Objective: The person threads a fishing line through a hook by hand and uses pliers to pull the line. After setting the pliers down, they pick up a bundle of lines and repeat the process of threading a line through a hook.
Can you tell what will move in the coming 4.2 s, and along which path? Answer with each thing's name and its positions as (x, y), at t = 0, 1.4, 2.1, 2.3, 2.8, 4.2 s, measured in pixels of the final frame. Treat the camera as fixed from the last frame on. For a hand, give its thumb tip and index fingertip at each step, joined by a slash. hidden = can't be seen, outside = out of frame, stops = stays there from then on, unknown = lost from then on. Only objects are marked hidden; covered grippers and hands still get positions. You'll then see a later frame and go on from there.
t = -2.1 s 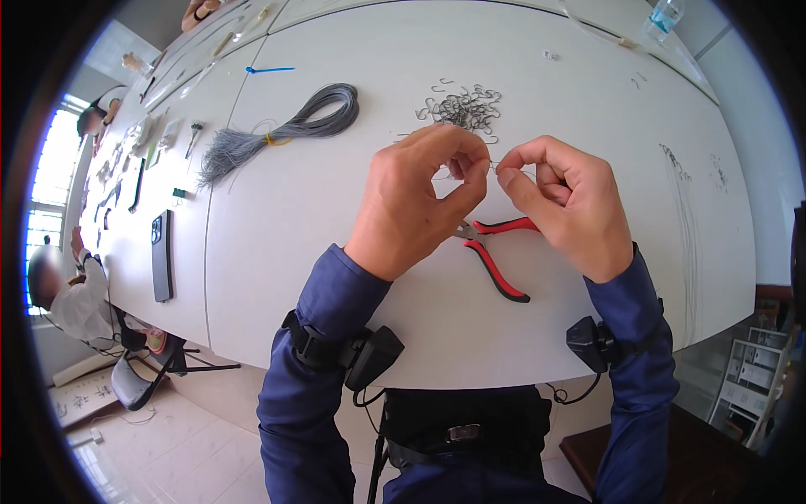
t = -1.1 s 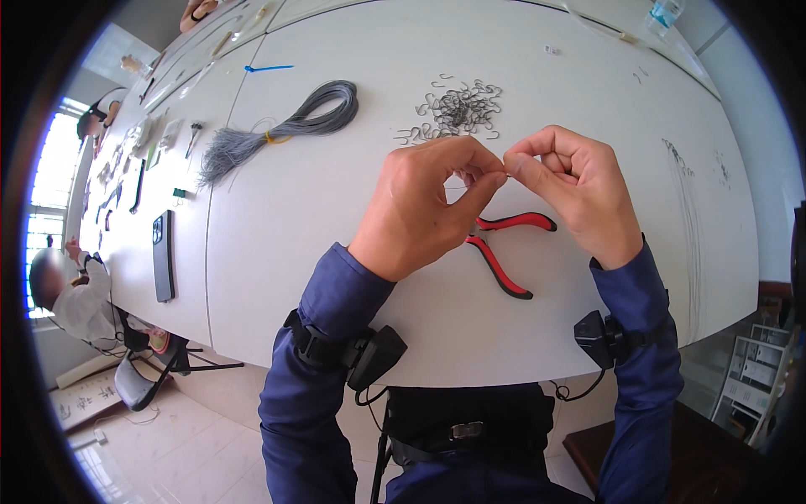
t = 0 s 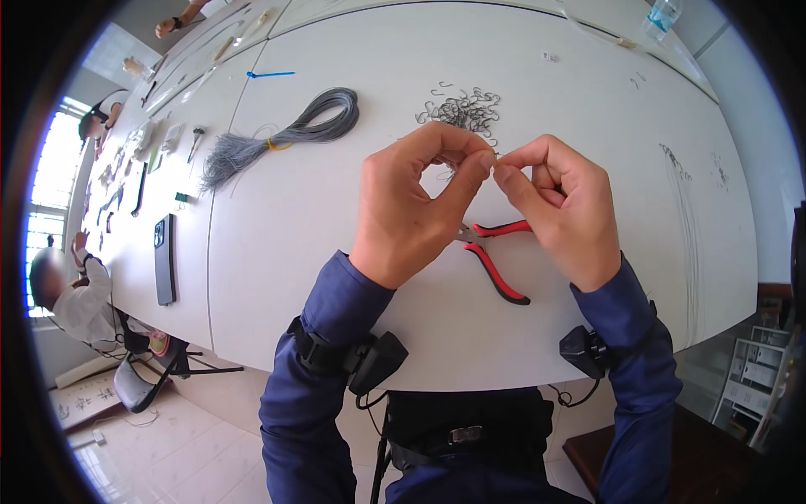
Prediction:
thin gray fishing line strand: (496, 164) (492, 167) (490, 169) (496, 170) (516, 196) (509, 199)
right hand: (503, 175)/(507, 174) (505, 175)/(510, 168) (505, 179)/(510, 173) (511, 173)/(516, 168) (515, 160)/(505, 161) (509, 160)/(504, 169)

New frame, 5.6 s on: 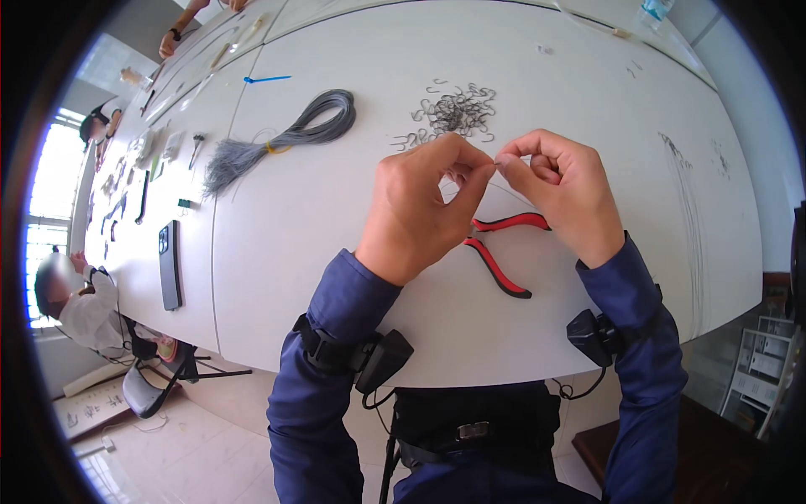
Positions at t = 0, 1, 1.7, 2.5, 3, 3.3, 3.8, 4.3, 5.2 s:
red and black pliers: (489, 242) (489, 242) (489, 242) (489, 242) (489, 242) (489, 242) (489, 242) (489, 242) (507, 219)
small metal fishing hook: (495, 164) (483, 158) (484, 160) (487, 166) (502, 170) (500, 169) (367, 99) (393, 99) (433, 121)
thin gray fishing line strand: (504, 188) (482, 182) (482, 189) (489, 195) (504, 203) (505, 204) (504, 106) (511, 116) (528, 149)
left hand: (481, 172)/(478, 168) (472, 162)/(465, 159) (473, 165)/(466, 162) (476, 172)/(472, 168) (488, 179)/(483, 175) (489, 175)/(483, 169) (359, 104)/(369, 117) (384, 107)/(391, 112) (428, 124)/(431, 125)
right hand: (503, 163)/(505, 164) (495, 173)/(501, 166) (495, 171)/(501, 168) (498, 173)/(502, 168) (507, 153)/(501, 171) (505, 162)/(498, 171) (592, 104)/(578, 124) (584, 129)/(579, 136) (505, 252)/(506, 213)

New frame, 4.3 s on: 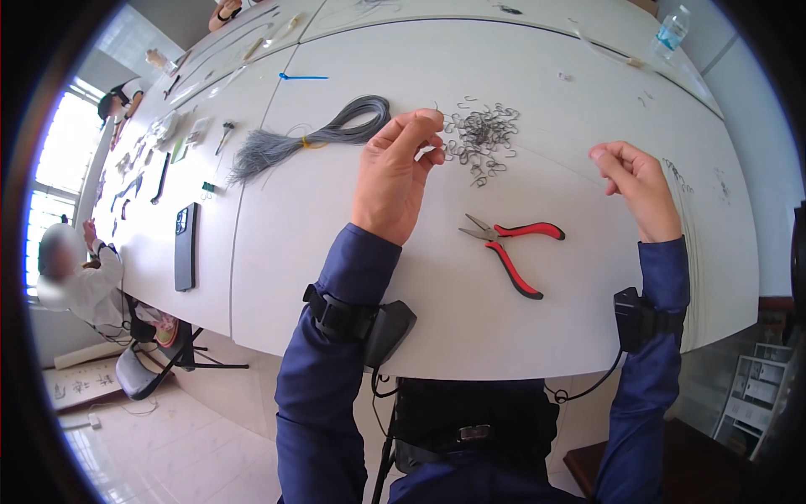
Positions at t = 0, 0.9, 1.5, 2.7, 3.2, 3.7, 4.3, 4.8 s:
red and black pliers: (506, 244) (527, 225) (529, 174) (525, 180) (532, 185) (539, 182) (535, 185) (661, 161)
small metal fishing hook: (438, 111) (471, 134) (485, 142) (482, 148) (488, 152) (494, 148) (495, 150) (490, 154)
thin gray fishing line strand: (535, 136) (550, 165) (504, 176) (550, 146) (545, 149) (546, 147) (548, 148) (566, 134)
left hand: (430, 116)/(435, 122) (467, 136)/(469, 137) (480, 146)/(479, 151) (474, 152)/(472, 156) (480, 153)/(479, 162) (476, 144)/(492, 156) (485, 152)/(491, 161) (483, 155)/(485, 168)
right hand: (597, 152)/(592, 158) (524, 253)/(528, 219) (517, 187)/(531, 170) (510, 189)/(523, 178) (517, 197)/(527, 184) (524, 190)/(534, 185) (522, 195)/(532, 189) (656, 165)/(654, 167)

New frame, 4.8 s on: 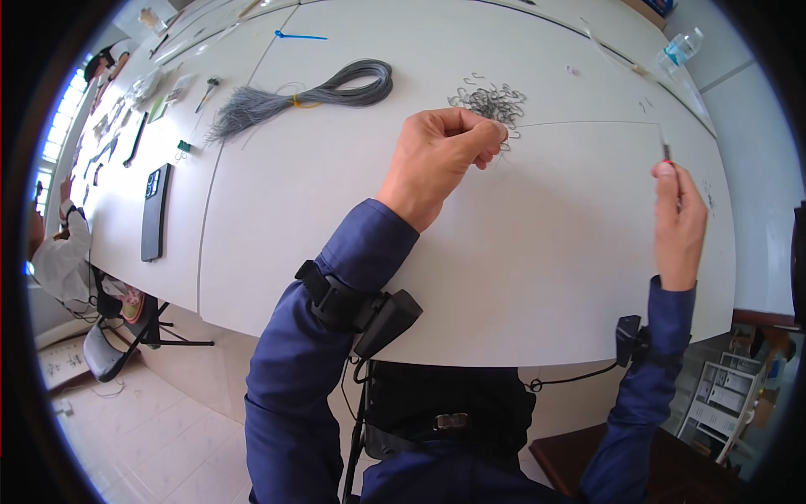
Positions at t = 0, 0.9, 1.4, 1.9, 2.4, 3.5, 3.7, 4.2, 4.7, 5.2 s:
red and black pliers: (666, 164) (713, 212) (560, 141) (568, 137) (570, 153) (553, 141) (557, 139) (555, 137) (554, 143) (544, 171)
small metal fishing hook: (505, 129) (506, 131) (526, 149) (525, 147) (519, 140) (527, 146) (526, 144) (528, 143) (520, 134) (513, 127)
thin gray fishing line strand: (582, 122) (564, 172) (532, 146) (546, 111) (528, 164) (537, 110) (538, 109) (538, 109) (535, 108) (571, 127)
left hand: (498, 129)/(498, 143) (500, 129)/(494, 145) (515, 146)/(516, 158) (517, 149)/(517, 159) (510, 140)/(513, 152) (514, 143)/(518, 153) (513, 143)/(517, 152) (514, 140)/(520, 150) (510, 133)/(515, 146) (505, 130)/(508, 142)
right hand: (663, 166)/(658, 168) (709, 202)/(700, 207) (527, 155)/(540, 149) (544, 140)/(547, 135) (548, 162)/(552, 157) (532, 150)/(531, 145) (534, 148)/(534, 142) (536, 149)/(530, 140) (548, 144)/(536, 149) (548, 158)/(533, 182)

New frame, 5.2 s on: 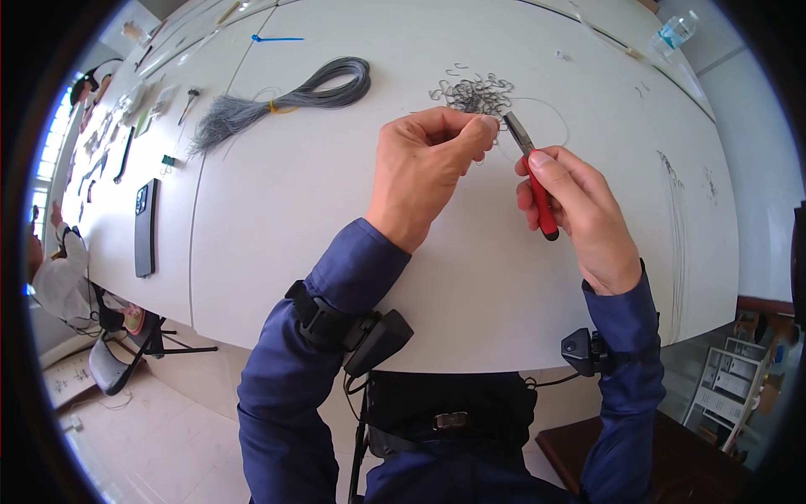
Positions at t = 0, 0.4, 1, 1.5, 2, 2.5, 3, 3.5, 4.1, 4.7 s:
red and black pliers: (533, 168) (532, 169) (570, 151) (592, 145) (614, 184) (556, 124) (552, 134) (558, 130) (556, 129) (556, 136)
small metal fishing hook: (496, 121) (496, 122) (494, 129) (494, 127) (495, 112) (513, 129) (514, 142) (525, 138) (513, 126) (531, 147)
thin gray fishing line strand: (560, 117) (561, 118) (526, 116) (550, 106) (565, 131) (522, 150) (522, 161) (524, 116) (518, 154) (530, 98)
left hand: (488, 125)/(492, 137) (493, 125)/(490, 142) (488, 128)/(491, 143) (487, 128)/(489, 142) (478, 112)/(497, 125) (494, 126)/(510, 140) (499, 136)/(510, 150) (500, 132)/(519, 148) (495, 124)/(509, 135) (512, 143)/(521, 122)
right hand: (536, 153)/(521, 180) (530, 156)/(522, 184) (572, 133)/(551, 162) (597, 127)/(575, 148) (605, 186)/(606, 197) (542, 129)/(535, 135) (535, 145)/(534, 158) (542, 135)/(538, 153) (531, 142)/(534, 135) (550, 145)/(528, 138)

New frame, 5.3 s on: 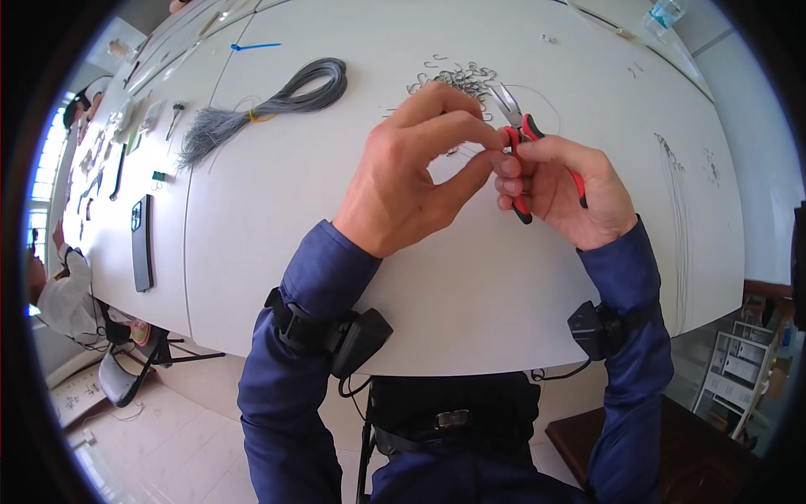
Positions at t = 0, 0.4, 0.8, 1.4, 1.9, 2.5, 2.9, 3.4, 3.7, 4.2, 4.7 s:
red and black pliers: (526, 136) (518, 133) (515, 140) (520, 140) (515, 142) (514, 145) (524, 127) (538, 122) (538, 122) (549, 116) (552, 118)
small metal fishing hook: (508, 147) (461, 112) (459, 109) (457, 110) (458, 110) (457, 112) (480, 118) (506, 144) stops
thin gray fishing line strand: (542, 96) (525, 88) (526, 91) (528, 91) (527, 92) (530, 91) (532, 88) (498, 163) (500, 164) (499, 155) (508, 165)
left hand: (485, 154)/(494, 141) (449, 117)/(448, 115) (447, 116)/(444, 114) (447, 117)/(442, 116) (451, 120)/(444, 117) (446, 117)/(443, 115) (467, 123)/(464, 115) (486, 150)/(491, 137) (488, 152)/(492, 140) (479, 136)/(472, 122) (495, 148)/(494, 143)
right hand: (530, 138)/(502, 144) (515, 139)/(516, 141) (505, 151)/(511, 141) (508, 149)/(518, 140) (506, 153)/(516, 135) (501, 156)/(513, 141) (523, 124)/(506, 141) (521, 143)/(511, 132) (520, 144)/(512, 128) (526, 141)/(521, 124) (525, 142)/(528, 118)

